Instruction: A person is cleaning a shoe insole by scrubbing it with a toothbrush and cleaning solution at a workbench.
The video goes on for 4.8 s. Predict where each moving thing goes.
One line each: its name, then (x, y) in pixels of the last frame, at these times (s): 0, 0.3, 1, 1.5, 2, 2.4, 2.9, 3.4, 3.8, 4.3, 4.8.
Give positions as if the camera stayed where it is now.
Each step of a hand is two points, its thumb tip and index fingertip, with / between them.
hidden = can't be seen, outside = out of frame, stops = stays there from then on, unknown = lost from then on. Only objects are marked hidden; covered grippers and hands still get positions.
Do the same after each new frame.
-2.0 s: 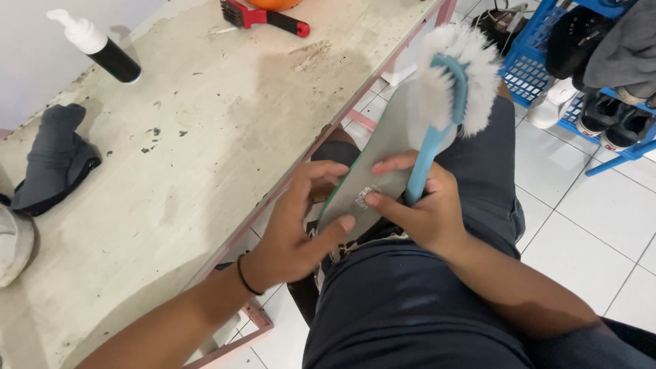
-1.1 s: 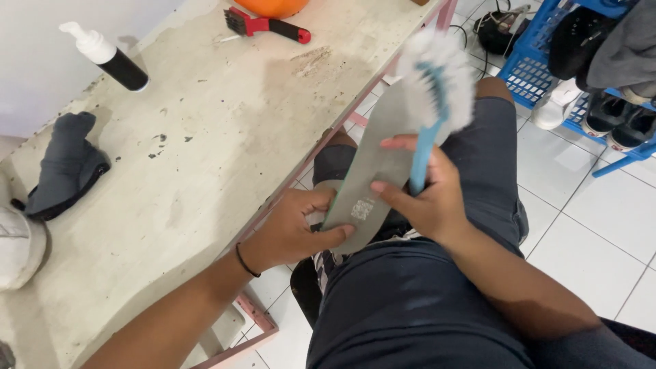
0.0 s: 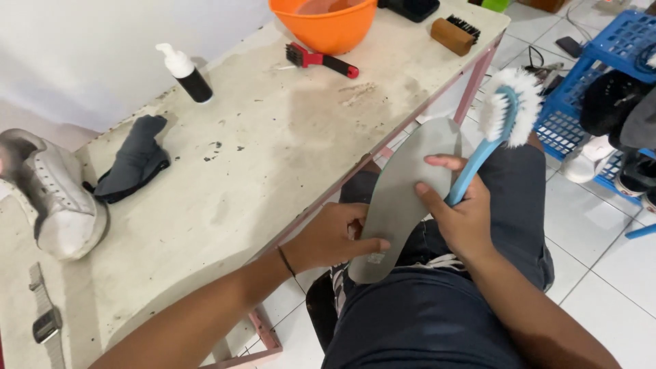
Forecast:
green and grey shoe insole: (404, 195) (397, 175) (296, 82) (324, 149) (348, 125) (283, 143) (248, 123) (322, 150) (333, 129) stops
blue brush with white bristles: (489, 144) (465, 143) (456, 139) (446, 142) (448, 144) (418, 149) (308, 260) (406, 145) (347, 197) (350, 198) (359, 186)
left hand: (386, 244)/(382, 230) (368, 212)/(362, 216) (292, 141)/(284, 109) (302, 147)/(271, 114) (305, 150)/(303, 147) (259, 125)/(272, 128) (221, 122)/(238, 131) (301, 155)/(291, 124) (344, 215)/(325, 146) (325, 177)/(329, 137) (324, 178)/(316, 161)
right hand: (418, 179)/(432, 154) (426, 185)/(439, 148) (419, 186)/(422, 147) (413, 185)/(410, 157) (416, 191)/(414, 159) (414, 184)/(422, 150) (345, 255)/(323, 253) (420, 172)/(413, 148) (368, 223)/(355, 201) (375, 219)/(361, 201) (383, 208)/(369, 189)

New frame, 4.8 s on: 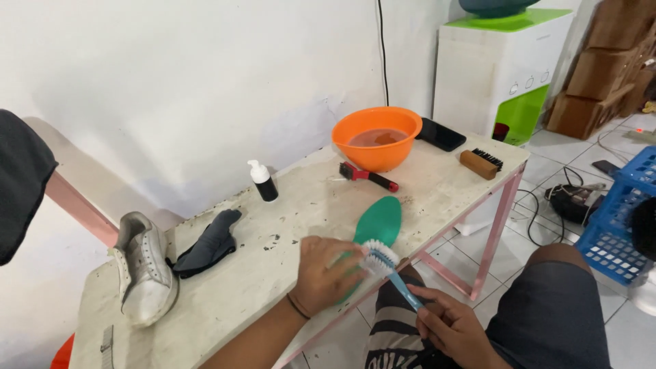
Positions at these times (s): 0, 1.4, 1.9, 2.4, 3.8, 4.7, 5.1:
green and grey shoe insole: (375, 230) (375, 230) (375, 230) (375, 230) (366, 241) (369, 251) (366, 249)
blue brush with white bristles: (399, 283) hidden hidden (400, 272) (428, 242) (383, 302) (378, 298)

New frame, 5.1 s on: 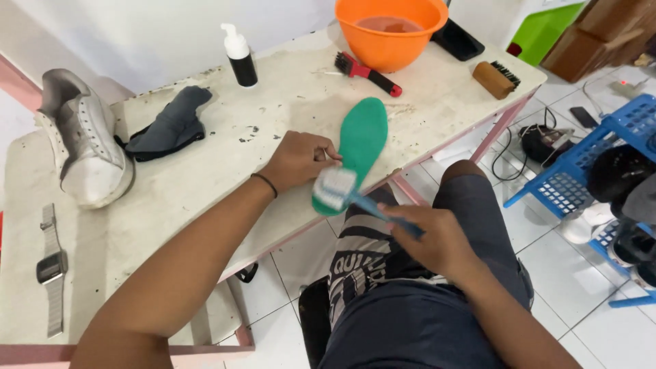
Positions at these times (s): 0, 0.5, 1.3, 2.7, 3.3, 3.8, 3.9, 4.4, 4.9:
green and grey shoe insole: (356, 154) (357, 156) (357, 157) (359, 153) (359, 156) (350, 166) (356, 162) (355, 173) (358, 167)
blue brush with white bristles: (367, 205) (362, 206) (359, 207) (361, 217) (372, 220) (402, 184) (409, 186) (391, 183) (410, 189)
left hand: (336, 162)/(337, 157) (341, 166)/(338, 159) (341, 166)/(336, 160) (342, 165)/(338, 159) (342, 165)/(337, 162) (343, 167)/(339, 165) (344, 168)/(339, 165) (351, 191)/(339, 169) (352, 204)/(353, 151)
right hand: (393, 227)/(378, 212) (384, 225)/(370, 215) (386, 226)/(373, 211) (384, 234)/(376, 223) (393, 237)/(394, 230) (420, 209)/(419, 195) (428, 206)/(430, 192) (407, 210)/(407, 195) (426, 200)/(422, 185)

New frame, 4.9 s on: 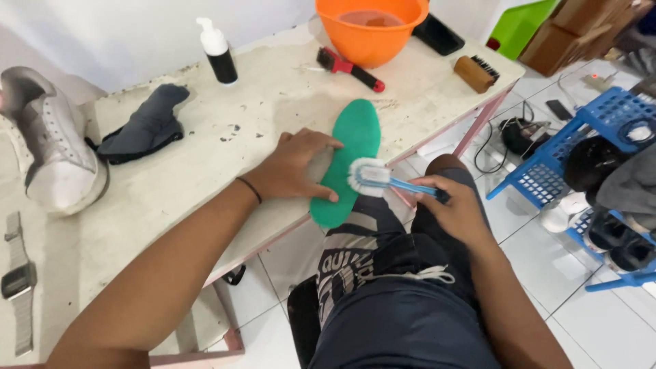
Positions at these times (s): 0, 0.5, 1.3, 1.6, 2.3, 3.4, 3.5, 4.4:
green and grey shoe insole: (344, 162) (348, 171) (352, 166) (352, 163) (382, 133) (357, 158) stops
blue brush with white bristles: (398, 183) (392, 171) (402, 170) (384, 173) (397, 164) (423, 155) (415, 157) (420, 149)
left hand: (340, 200)/(339, 146) (340, 208)/(336, 115) (345, 209)/(338, 117) (344, 209)/(334, 116) (346, 201)/(340, 124) (319, 173)/(345, 171) (319, 173)/(346, 170) (317, 170)/(349, 166)
right hand: (413, 194)/(409, 178) (419, 186)/(412, 176) (422, 185)/(418, 174) (405, 182)/(401, 172) (415, 177)/(416, 168) (437, 183)/(438, 177) (434, 180)/(435, 176) (434, 179)/(437, 167)

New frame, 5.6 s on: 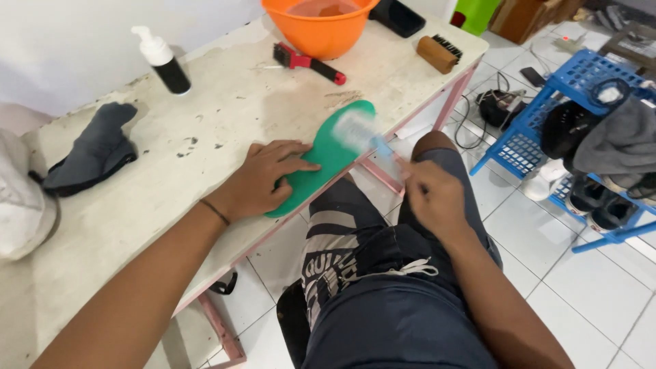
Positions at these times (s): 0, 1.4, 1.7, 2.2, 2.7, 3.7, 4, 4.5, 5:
green and grey shoe insole: (323, 159) (326, 159) (325, 154) (325, 154) (326, 155) (328, 151) (328, 145) (330, 149) (331, 141)
blue brush with white bristles: (379, 147) (367, 144) (371, 140) (371, 125) (385, 100) (369, 142) (401, 86) (371, 114) (440, 159)
left hand: (282, 182)/(317, 168) (287, 177)/(317, 169) (288, 177)/(317, 166) (288, 178)/(315, 166) (289, 177)/(313, 169) (313, 193)/(307, 178) (313, 197)/(305, 177) (312, 201)/(303, 182) (309, 190)/(301, 172)
right hand: (403, 173)/(395, 167) (394, 154)/(392, 154) (392, 152)/(389, 145) (394, 139)/(392, 135) (401, 122)/(402, 116) (386, 159)/(375, 132) (426, 90)/(422, 86) (392, 118)/(385, 109) (435, 176)/(425, 173)

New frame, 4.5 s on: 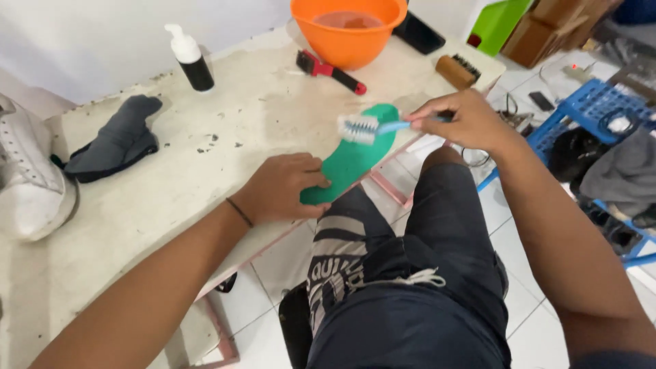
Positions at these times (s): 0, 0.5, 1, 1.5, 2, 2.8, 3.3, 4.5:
blue brush with white bristles: (394, 126) (454, 175) (511, 166) (536, 206) (491, 194) (492, 176) (473, 192) (504, 191)
left hand: (330, 207)/(322, 187) (327, 195)/(321, 177) (333, 197)/(326, 170) stops
right hand: (414, 132)/(407, 122) (448, 191)/(437, 187) (525, 179)/(488, 172) (545, 204)/(507, 191) (497, 188)/(477, 194) (502, 184)/(480, 182) (471, 181)/(457, 181) (476, 182)/(477, 181)

